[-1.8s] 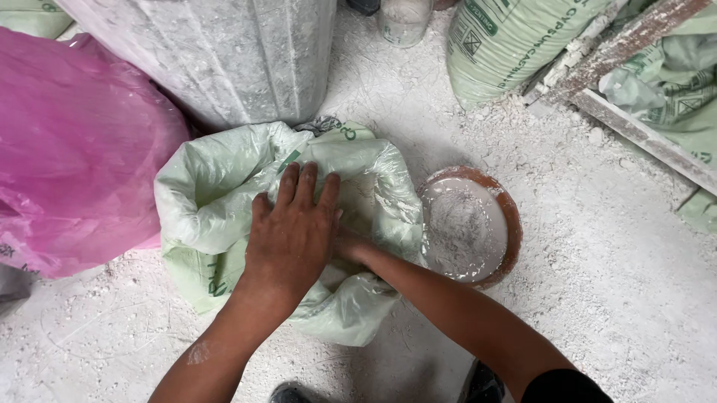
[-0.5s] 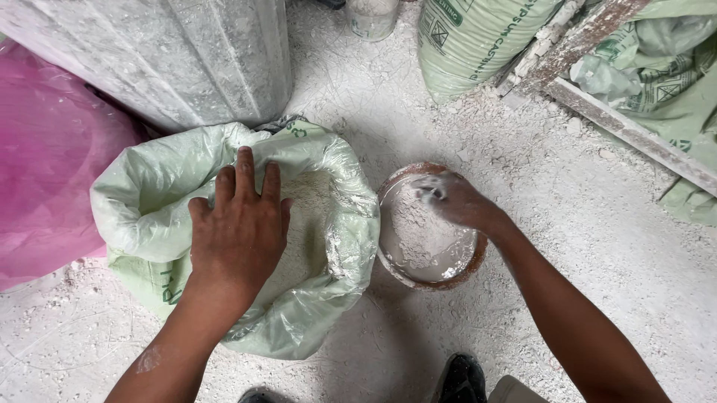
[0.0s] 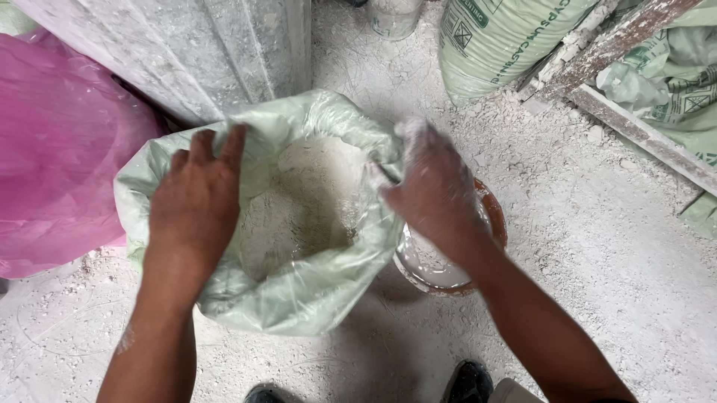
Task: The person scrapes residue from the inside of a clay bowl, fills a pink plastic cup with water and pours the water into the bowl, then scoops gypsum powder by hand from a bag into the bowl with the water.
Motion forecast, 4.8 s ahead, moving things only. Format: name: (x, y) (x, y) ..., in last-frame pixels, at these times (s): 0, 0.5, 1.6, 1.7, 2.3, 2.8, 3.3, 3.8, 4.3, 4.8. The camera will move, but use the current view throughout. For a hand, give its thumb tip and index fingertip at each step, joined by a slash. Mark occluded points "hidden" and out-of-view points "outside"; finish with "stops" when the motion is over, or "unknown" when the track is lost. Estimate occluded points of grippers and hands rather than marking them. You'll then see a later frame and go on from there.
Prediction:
orange clay bowl: (450, 241) (450, 241) (450, 241) (450, 241) (443, 234) (460, 274) outside hidden hidden outside
open green bag of gypsum powder: (269, 215) (257, 222) (259, 203) stops
left hand: (215, 177)/(237, 122) (264, 195)/(278, 141) (370, 277)/(391, 247) (407, 321)/(416, 286) (420, 285)/(411, 289) (418, 308)/(419, 313) outside unknown
right hand: (374, 170)/(413, 126) (278, 221)/(287, 206) (460, 212)/(457, 216) (438, 228)/(430, 212) (475, 194)/(476, 182) (502, 241)/(501, 244) outside unknown

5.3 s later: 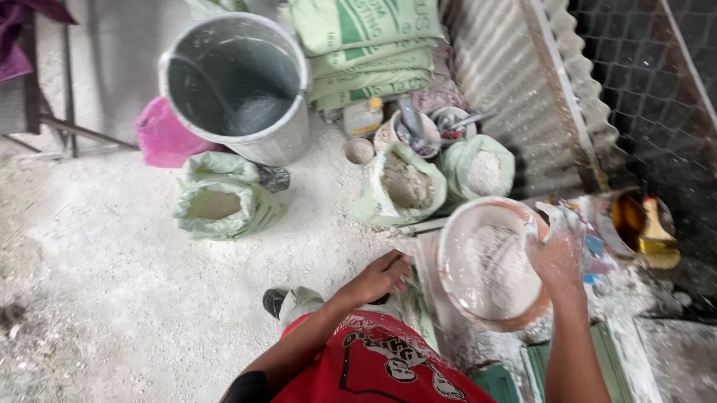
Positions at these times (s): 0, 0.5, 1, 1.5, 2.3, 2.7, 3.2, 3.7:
long white fiber strand: hidden hidden hidden hidden (161, 80) (76, 139) (104, 237) (106, 221)
left hand: (408, 259)/(410, 263) (211, 294)/(207, 296) (174, 242)/(188, 263) (149, 146)/(151, 140) (163, 82)/(165, 83) (97, 159)/(96, 156) (44, 241)/(61, 233) outside
right hand: (529, 223)/(545, 204) (335, 229)/(337, 221) (279, 209)/(285, 206) (234, 173)/(247, 175) (135, 150)/(146, 155) (156, 106)/(145, 107) (277, 174)/(272, 187) (347, 230)/(331, 239)

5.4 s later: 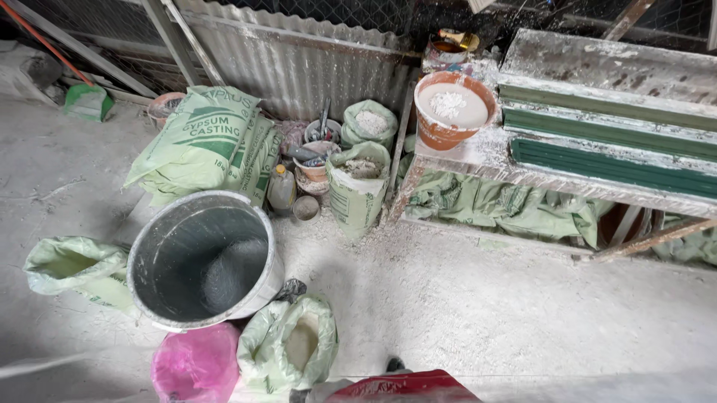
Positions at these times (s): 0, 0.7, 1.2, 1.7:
long white fiber strand: (224, 378) (154, 379) (53, 381) (277, 320)

